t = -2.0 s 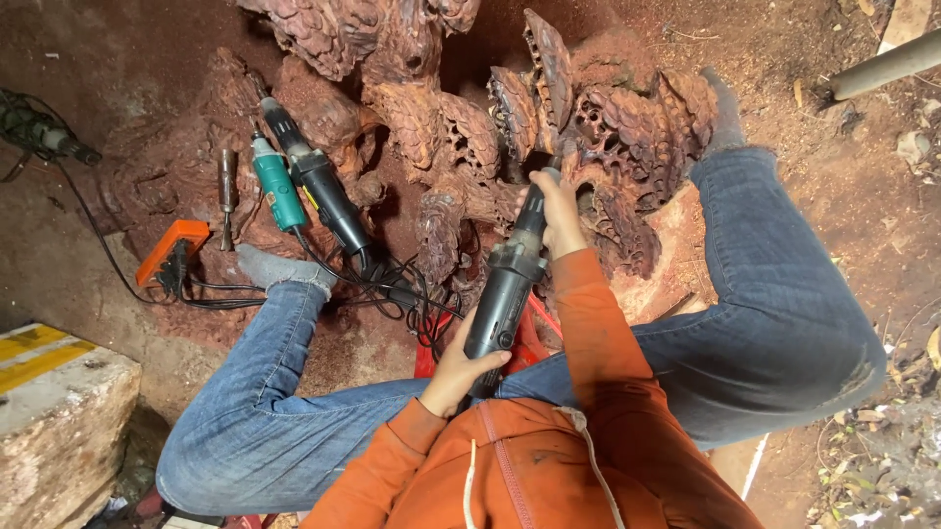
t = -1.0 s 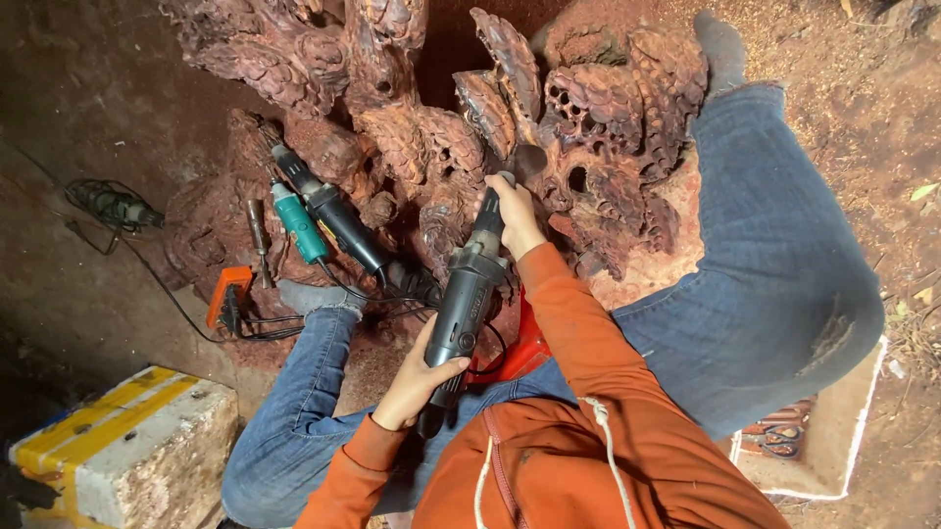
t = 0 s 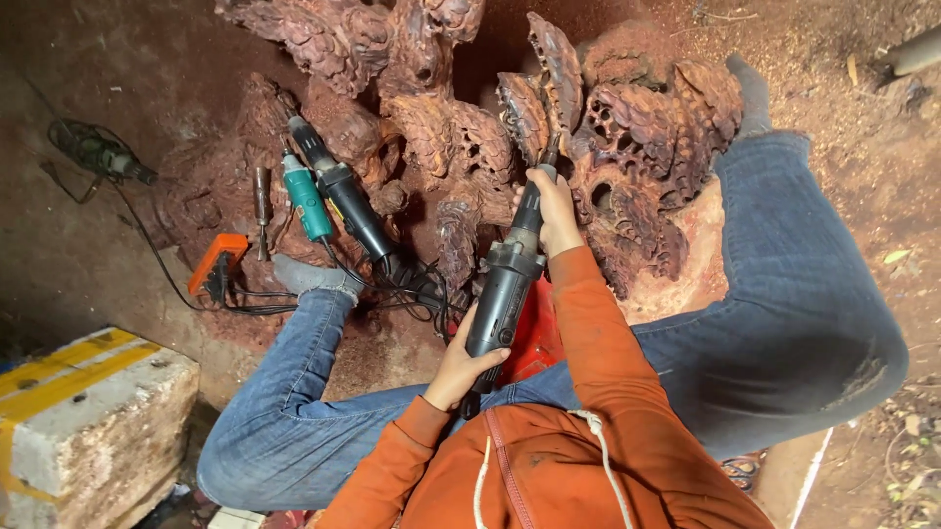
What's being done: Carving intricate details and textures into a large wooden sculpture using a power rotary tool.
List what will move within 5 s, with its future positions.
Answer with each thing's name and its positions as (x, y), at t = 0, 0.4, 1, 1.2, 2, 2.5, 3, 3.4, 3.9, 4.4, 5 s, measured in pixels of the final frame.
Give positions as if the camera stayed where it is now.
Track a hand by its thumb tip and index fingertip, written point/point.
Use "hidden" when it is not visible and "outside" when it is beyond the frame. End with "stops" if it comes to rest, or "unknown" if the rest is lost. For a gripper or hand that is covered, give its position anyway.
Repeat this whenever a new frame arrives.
large black rotary grinder: (509, 276) (521, 279) (527, 275) (530, 272) (536, 269) (529, 265) (524, 261) (509, 247) (505, 269) (495, 243) (493, 178)
left hand: (523, 348)/(489, 298) (534, 349)/(498, 294) (540, 349)/(506, 291) (541, 353)/(509, 295) (549, 348)/(516, 296) (540, 345)/(509, 288) (526, 344)/(496, 285) (493, 331)/(471, 270) (503, 355)/(472, 296) (485, 336)/(454, 268) (459, 271)/(436, 181)
right hand: (529, 168)/(538, 173) (536, 167)/(548, 166) (546, 164)/(558, 165) (547, 169)/(555, 159) (547, 166)/(555, 171) (549, 164)/(553, 170) (547, 161)/(548, 166) (537, 151)/(542, 156) (525, 168)/(530, 174) (527, 145)/(528, 155) (532, 106)/(530, 118)

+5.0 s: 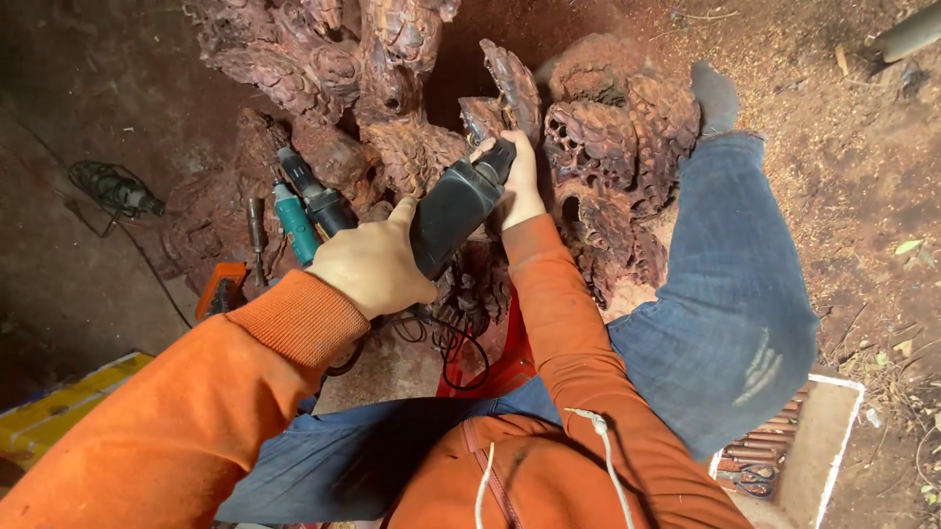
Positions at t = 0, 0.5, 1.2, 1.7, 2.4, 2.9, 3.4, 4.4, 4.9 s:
large black rotary grinder: (462, 200) (459, 214) (458, 250) (448, 214) (441, 212) (423, 309) (488, 279) (497, 273) (507, 269)
left hand: (423, 289)/(402, 206) (421, 307)/(401, 235) (439, 349)/(411, 279) (414, 312)/(397, 227) (406, 308)/(389, 226) (400, 425)/(377, 334) (502, 366)/(462, 303) (512, 347)/(475, 291) (522, 345)/(484, 289)
right hand: (501, 130)/(500, 141) (495, 138)/(496, 148) (488, 153)/(490, 160) (485, 132)/(486, 139) (481, 130)/(476, 140) (457, 202)/(458, 204) (483, 175)/(500, 170) (494, 180)/(514, 171) (503, 170)/(521, 166)

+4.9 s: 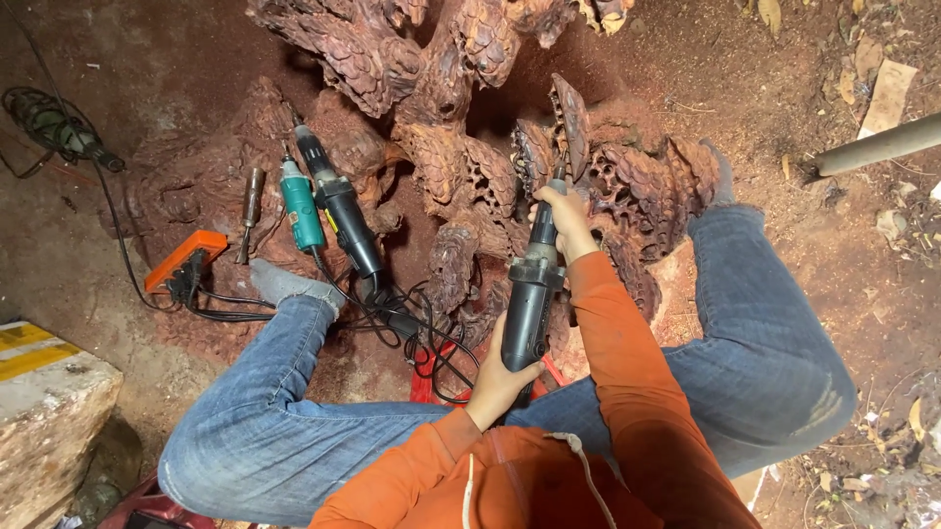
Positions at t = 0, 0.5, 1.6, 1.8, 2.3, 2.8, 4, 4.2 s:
large black rotary grinder: (532, 285) (531, 290) (535, 292) (540, 290) (540, 284) (536, 285) (483, 400) (456, 433)
left hand: (556, 360)/(514, 301) (557, 365)/(514, 307) (564, 371)/(517, 314) (573, 366)/(523, 313) (569, 360)/(520, 300) (564, 358)/(516, 302) (444, 505)/(423, 435) outside/(394, 475)
right hand: (535, 191)/(549, 191) (533, 197)/(544, 194) (529, 198)/(542, 192) (529, 199)/(542, 191) (535, 193)/(544, 191) (531, 194)/(543, 188) (544, 294)/(538, 300) (509, 330)/(506, 338)

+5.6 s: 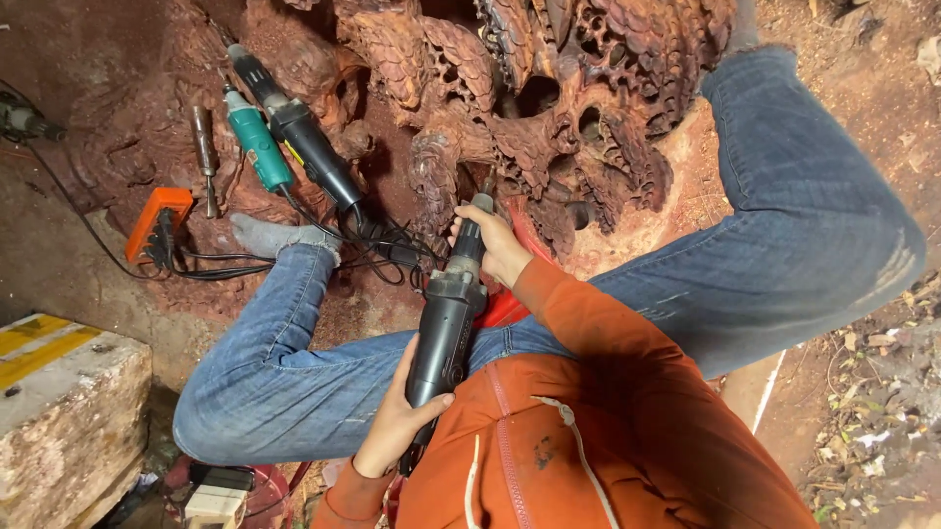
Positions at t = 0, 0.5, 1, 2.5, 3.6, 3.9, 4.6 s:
large black rotary grinder: (450, 301) (454, 267) (447, 278) (439, 288) (437, 284) (433, 279) (424, 261)
right hand: (461, 209)/(458, 212) (467, 193)/(464, 199) (450, 192)/(447, 200) (452, 212)/(452, 220) (452, 214)/(452, 223) (454, 210)/(457, 218) (449, 200)/(450, 210)

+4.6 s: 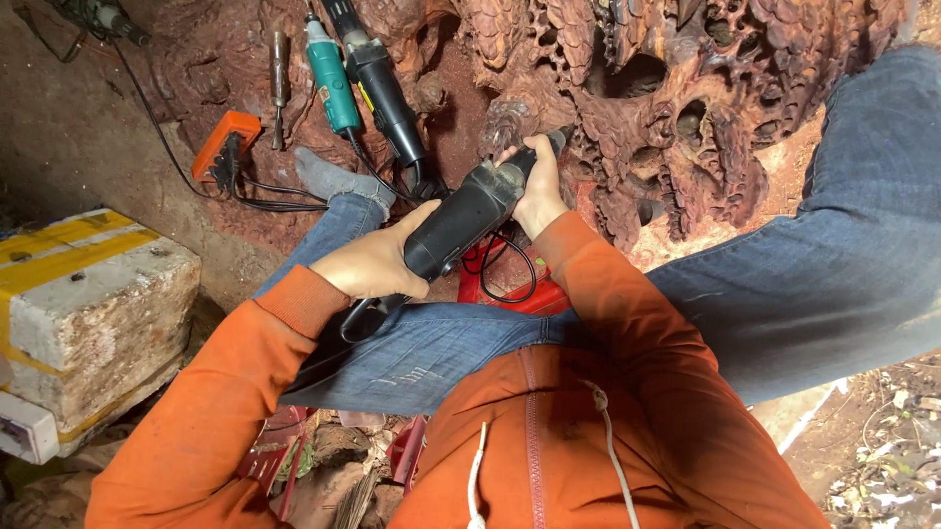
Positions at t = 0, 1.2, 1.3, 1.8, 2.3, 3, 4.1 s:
large black rotary grinder: (482, 200) (481, 187) (485, 192) (488, 206) (490, 204) (494, 181) (512, 234)
left hand: (429, 295)/(443, 206) (419, 278)/(436, 189) (426, 282)/(438, 193) (441, 309)/(442, 214) (449, 307)/(448, 208) (473, 269)/(465, 164) (493, 333)/(471, 252)
right hand: (521, 139)/(519, 151) (527, 128)/(527, 142) (526, 128)/(527, 141) (525, 136)/(521, 147) (527, 136)/(518, 144) (528, 124)/(517, 131) (536, 155)/(534, 166)

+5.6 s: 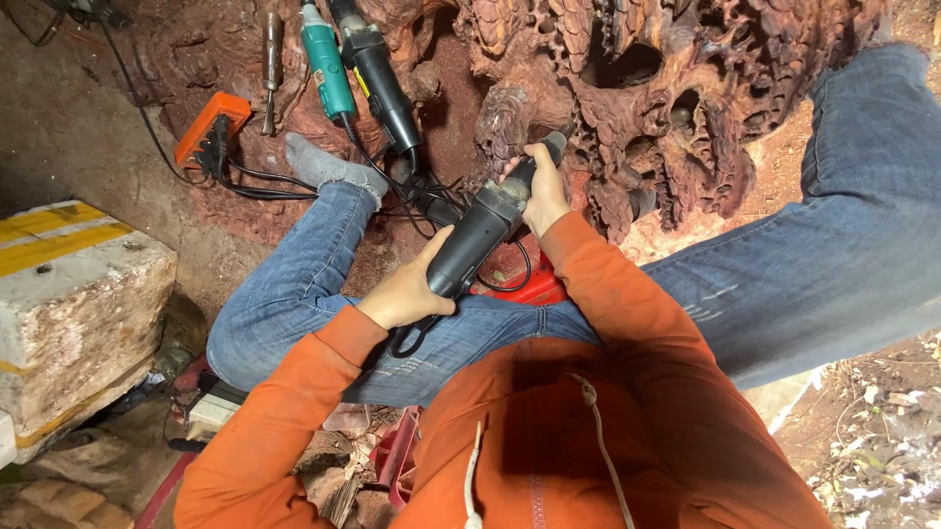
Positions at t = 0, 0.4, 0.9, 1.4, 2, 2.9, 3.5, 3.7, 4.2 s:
large black rotary grinder: (490, 219) (486, 216) (487, 217) (481, 218) (485, 220) (483, 219) (487, 240) (491, 246) (500, 247)
left hand: (462, 307)/(457, 226) (454, 303)/(451, 225) (457, 305)/(452, 224) (449, 306)/(446, 225) (456, 307)/(450, 227) (459, 306)/(451, 224) (495, 332)/(466, 250) (497, 341)/(466, 257) (499, 341)/(471, 259)

